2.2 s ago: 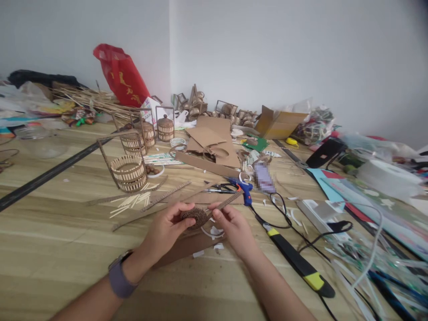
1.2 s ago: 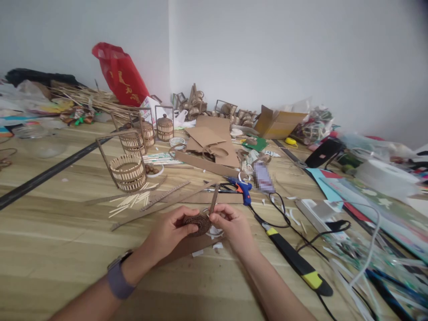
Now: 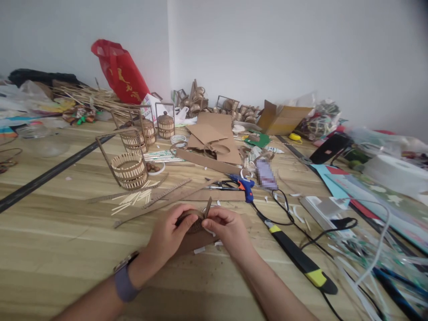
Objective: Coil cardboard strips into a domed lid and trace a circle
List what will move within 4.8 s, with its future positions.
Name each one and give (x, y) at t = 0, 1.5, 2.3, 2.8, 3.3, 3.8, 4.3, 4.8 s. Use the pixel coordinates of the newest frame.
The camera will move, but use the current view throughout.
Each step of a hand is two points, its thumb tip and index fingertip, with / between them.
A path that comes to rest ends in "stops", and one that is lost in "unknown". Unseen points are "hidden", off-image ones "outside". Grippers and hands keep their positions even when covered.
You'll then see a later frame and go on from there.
coiled cardboard disc: (193, 221) (197, 214) (172, 196) (180, 202) (187, 222) (184, 230) (190, 247) (196, 239)
thin white tape roll: (212, 227) (212, 227) (206, 219) (207, 202) (198, 195) (199, 200) (211, 211) (204, 209)
left hand: (195, 214)/(197, 213) (195, 220)/(197, 195) (184, 201)/(175, 182) (191, 211)/(183, 185) (183, 231)/(204, 210) (178, 240)/(203, 216) (185, 280)/(216, 237) (203, 273)/(212, 226)
right hand: (199, 222)/(206, 225) (201, 216)/(204, 219) (204, 217)/(201, 219) (215, 210)/(212, 211) (208, 213)/(203, 213) (213, 210)/(211, 203) (215, 203)/(213, 206) (220, 203)/(213, 199)

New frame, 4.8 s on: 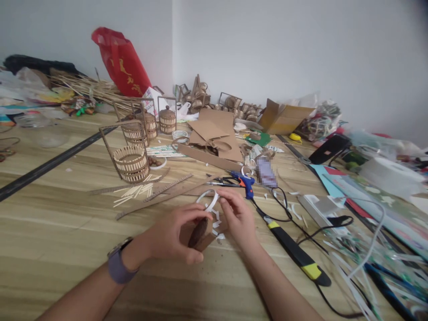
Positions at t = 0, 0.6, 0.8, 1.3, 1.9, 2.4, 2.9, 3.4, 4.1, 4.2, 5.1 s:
coiled cardboard disc: (198, 232) (197, 225) (197, 225) (200, 232) (202, 232) (205, 236) (198, 222) (196, 211) (198, 214) (198, 214) (201, 217)
thin white tape roll: (207, 202) (195, 194) (194, 194) (196, 197) (196, 198) (201, 199) (192, 189) (187, 192) stops
small white tape piece: hidden hidden hidden hidden hidden hidden (237, 188) (217, 206) (213, 209) stops
left hand: (205, 264)/(213, 219) (202, 245)/(206, 213) (202, 243)/(206, 215) (202, 247)/(205, 220) (203, 248)/(205, 222) (207, 255)/(212, 222) (204, 241)/(205, 209) (204, 223)/(202, 198) (208, 228)/(207, 202) (208, 228)/(207, 202) (210, 234)/(210, 203)
right hand: (222, 198)/(215, 194) (223, 197)/(218, 195) (225, 197)/(218, 191) (216, 203)/(210, 201) (213, 204)/(212, 207) (216, 205)/(215, 206) (234, 189)/(236, 191) (224, 215)/(219, 205) (214, 219)/(213, 212) stops

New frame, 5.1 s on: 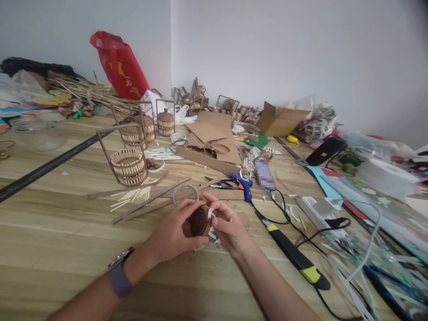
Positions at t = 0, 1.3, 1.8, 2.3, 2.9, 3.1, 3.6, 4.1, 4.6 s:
left hand: (208, 238)/(209, 207) (212, 247)/(212, 207) (207, 246)/(213, 209) (208, 245)/(212, 208) (208, 238)/(210, 206) stops
right hand: (211, 221)/(212, 213) (214, 232)/(207, 209) (213, 212)/(215, 214) (217, 212)/(218, 217) (214, 211)/(215, 212) (210, 215)/(213, 214) (209, 215)/(213, 216) (207, 218)/(211, 216) (206, 219)/(208, 213)

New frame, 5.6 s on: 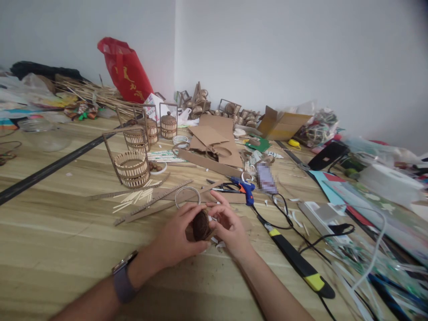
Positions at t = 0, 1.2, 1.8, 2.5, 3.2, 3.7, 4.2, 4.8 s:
coiled cardboard disc: (201, 226) (199, 224) (195, 216) stops
left hand: (207, 243)/(210, 210) (207, 239)/(208, 208) (193, 225)/(200, 203) (189, 225)/(200, 205) (188, 227)/(200, 207) (189, 228)/(200, 209) (189, 228)/(200, 208) (189, 225)/(199, 205)
right hand: (209, 221)/(208, 218) (207, 224)/(204, 213) (204, 216)/(207, 218) (208, 220)/(205, 223) (208, 222)/(205, 224) (208, 222)/(204, 226) (209, 220)/(205, 225) (208, 221)/(203, 221)

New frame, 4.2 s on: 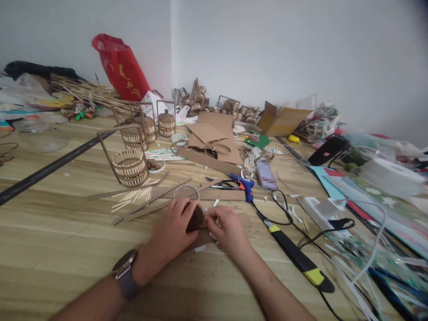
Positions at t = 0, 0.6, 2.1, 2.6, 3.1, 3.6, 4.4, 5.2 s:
coiled cardboard disc: (195, 218) (195, 216) (195, 215) (193, 212) (196, 214) (196, 215) (197, 214) (207, 232)
left hand: (189, 226)/(199, 205) (188, 223)/(198, 203) (198, 227)/(201, 200) (200, 223)/(198, 198) (200, 228)/(202, 199) (200, 226)/(205, 200) (207, 225)/(206, 201) (201, 228)/(219, 214)
right hand: (208, 218)/(205, 223) (208, 219)/(202, 219) (227, 208)/(224, 207) (217, 209)/(213, 212) (210, 214)/(211, 220) (207, 217)/(211, 224) (204, 219)/(211, 217) (193, 244)/(189, 230)

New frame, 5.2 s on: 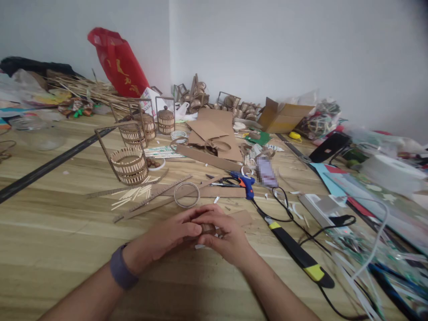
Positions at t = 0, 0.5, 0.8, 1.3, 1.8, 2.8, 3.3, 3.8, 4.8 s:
coiled cardboard disc: (207, 229) (207, 229) (206, 239) (174, 196) (169, 193) (172, 196) (206, 240) (200, 229) (199, 235)
long narrow cardboard strip: (155, 197) (155, 197) (155, 197) (155, 197) hidden hidden (196, 208) (226, 207) (226, 181)
left hand: (202, 225)/(219, 211) (203, 231)/(215, 226) (201, 252)/(211, 246) (182, 193)/(188, 197) (178, 191)/(174, 193) (183, 195)/(176, 198) (205, 250)/(215, 219) (209, 238)/(211, 233) (208, 254)/(210, 226)
right hand: (193, 242)/(190, 227) (195, 238)/(191, 231) (194, 255)/(187, 244) (219, 197)/(216, 201) (209, 210)/(203, 209) (205, 214)/(200, 215) (218, 201)/(208, 196) (244, 186)/(232, 187) (205, 211)/(205, 216)

